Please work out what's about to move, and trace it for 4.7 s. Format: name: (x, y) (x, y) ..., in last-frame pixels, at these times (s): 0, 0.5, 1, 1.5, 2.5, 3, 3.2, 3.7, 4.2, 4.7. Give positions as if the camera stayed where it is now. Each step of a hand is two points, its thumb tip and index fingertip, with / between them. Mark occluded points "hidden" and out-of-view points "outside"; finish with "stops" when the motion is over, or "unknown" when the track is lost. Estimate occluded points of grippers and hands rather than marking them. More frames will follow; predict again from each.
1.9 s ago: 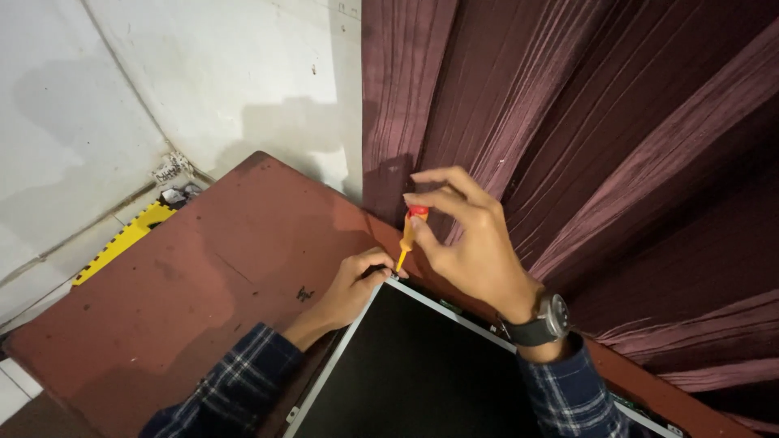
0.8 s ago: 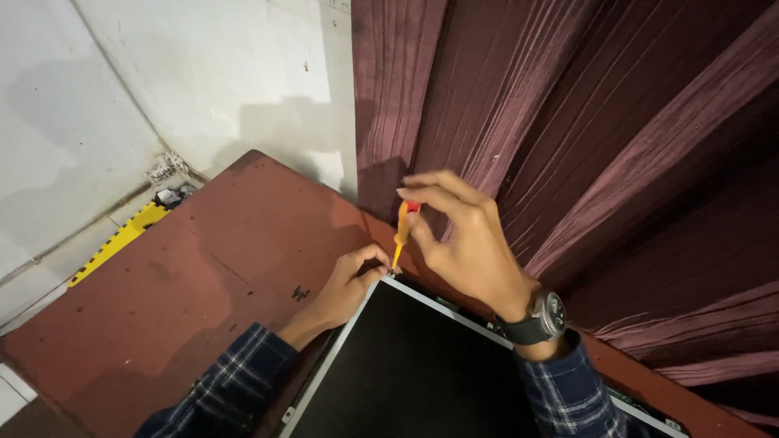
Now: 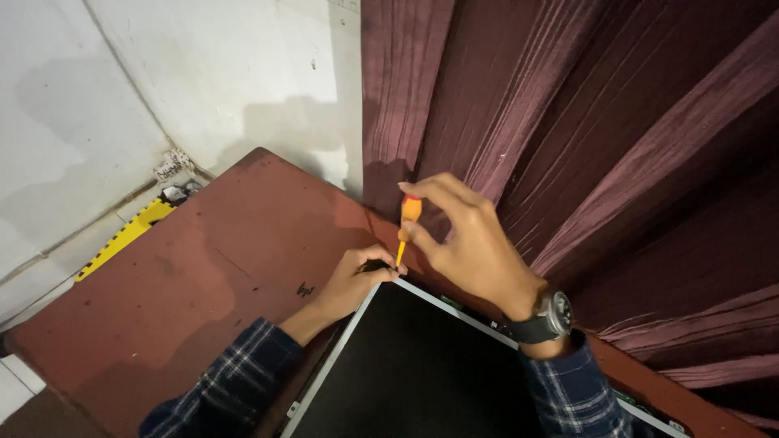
orange screwdriver with red cap: (407, 229) (411, 228) (417, 215) (381, 248) (368, 258) (364, 269) (370, 273) (385, 248) (395, 245) (399, 250)
left hand: (400, 276)/(403, 272) (402, 275)/(401, 269) (262, 259)/(272, 254) (258, 291)/(268, 283) (279, 291)/(281, 257) (350, 322)/(361, 305) (372, 302)/(377, 292) (383, 279)/(395, 272) (388, 280)/(397, 278) (389, 282)/(399, 281)
right hand: (407, 226)/(401, 197) (418, 220)/(410, 192) (427, 206)/(427, 171) (389, 240)/(376, 208) (372, 247)/(369, 214) (361, 262)/(358, 229) (356, 263)/(355, 241) (374, 230)/(379, 211) (400, 236)/(383, 202) (393, 234)/(395, 219)

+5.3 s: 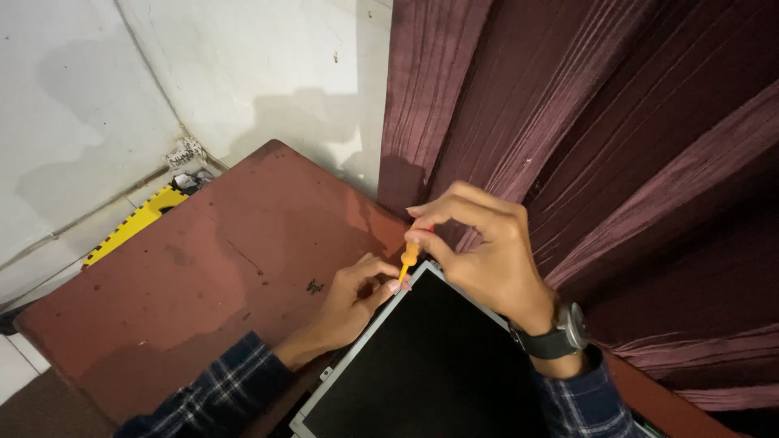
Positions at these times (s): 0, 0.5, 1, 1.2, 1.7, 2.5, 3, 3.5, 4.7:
right hand: (404, 232)/(414, 229) (423, 226)/(405, 208) (406, 230)/(406, 214) (419, 226)/(406, 194) (411, 227)/(410, 210) (404, 239)/(401, 217) (409, 232)/(406, 206) (403, 237)/(404, 217) (409, 228)/(414, 214)

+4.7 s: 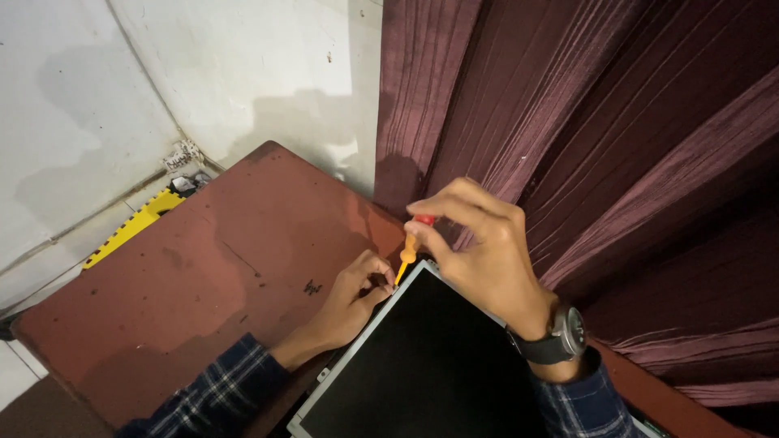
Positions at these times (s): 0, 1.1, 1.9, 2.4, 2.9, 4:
right hand: (404, 225)/(408, 211) (414, 222)/(407, 197) (391, 234)/(398, 214) (392, 236)/(398, 218) (403, 229)/(396, 201) (388, 242)/(392, 229)

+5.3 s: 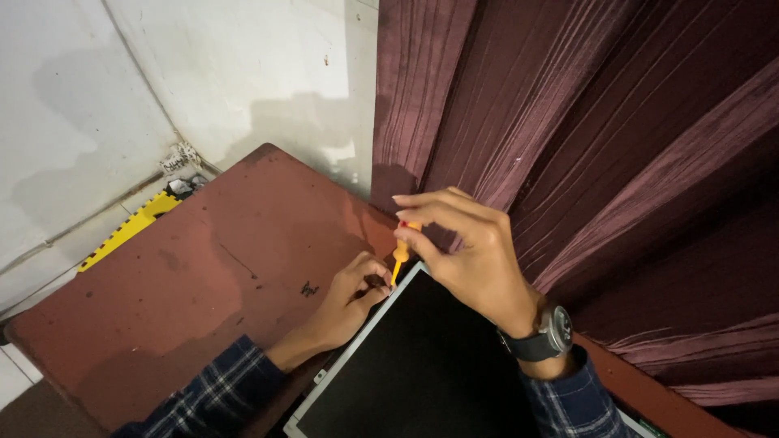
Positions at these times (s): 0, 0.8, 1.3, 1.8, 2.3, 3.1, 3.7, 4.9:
right hand: (393, 236)/(397, 218) (411, 224)/(404, 197) (404, 220)/(406, 207) (394, 226)/(405, 219) (407, 220)/(407, 208) (395, 227)/(400, 215) (394, 226)/(393, 206) (392, 231)/(397, 223)

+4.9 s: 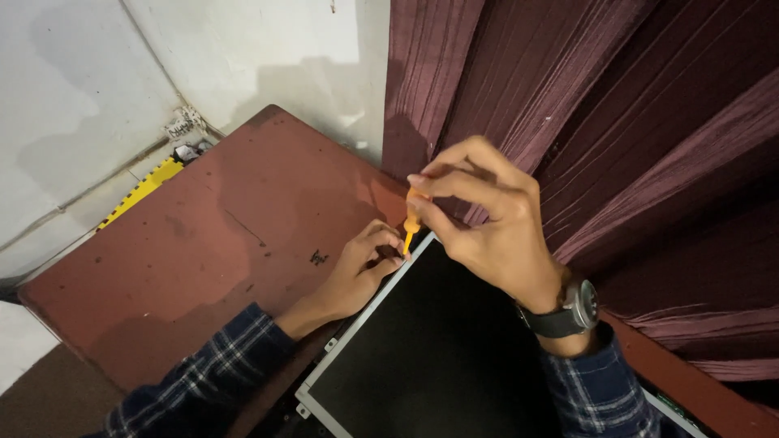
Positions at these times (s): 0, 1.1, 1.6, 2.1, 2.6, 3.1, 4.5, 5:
orange screwdriver with red cap: (413, 220) (416, 206) (458, 203) (445, 222) (442, 227) (378, 251) (329, 299) (324, 339)
left hand: (400, 259)/(405, 259) (405, 261)/(403, 260) (400, 251)/(401, 250) (260, 234)/(266, 231) (260, 255)/(263, 246) (275, 259)/(277, 250) (332, 349)/(342, 343) (331, 350)/(337, 341)
right hand: (405, 200)/(411, 192) (410, 194)/(417, 159) (477, 164)/(482, 146) (450, 182)/(455, 168) (445, 186)/(451, 172) (379, 233)/(387, 165) (317, 296)/(314, 242) (317, 321)/(327, 308)

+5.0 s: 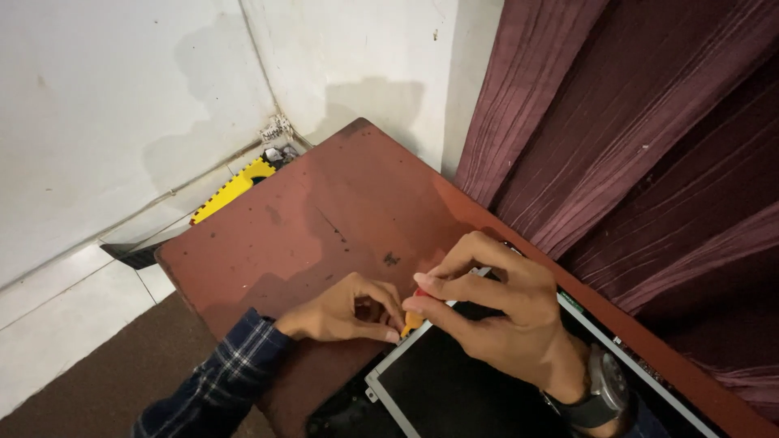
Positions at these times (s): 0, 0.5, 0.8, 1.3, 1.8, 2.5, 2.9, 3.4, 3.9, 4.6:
orange screwdriver with red cap: (413, 318) (403, 317) (409, 316) (408, 313) (407, 302) (403, 312) (410, 305) (414, 306) (410, 311) (404, 313)
left hand: (400, 339)/(405, 332) (397, 342)/(404, 336) (398, 341)/(405, 335) (398, 341)/(404, 335) (399, 341)/(404, 339) (400, 343)/(403, 338) (401, 342)/(404, 339) (402, 315)/(406, 311) (399, 323)/(410, 312) (402, 316)/(417, 313)
right hand: (407, 302)/(420, 290) (398, 304)/(409, 287) (402, 297)/(414, 293) (405, 293)/(408, 285) (414, 293)/(397, 273) (396, 306)/(395, 286) (412, 290)/(400, 267) (412, 288)/(411, 265) (403, 309)/(406, 292) (400, 313)/(403, 291)

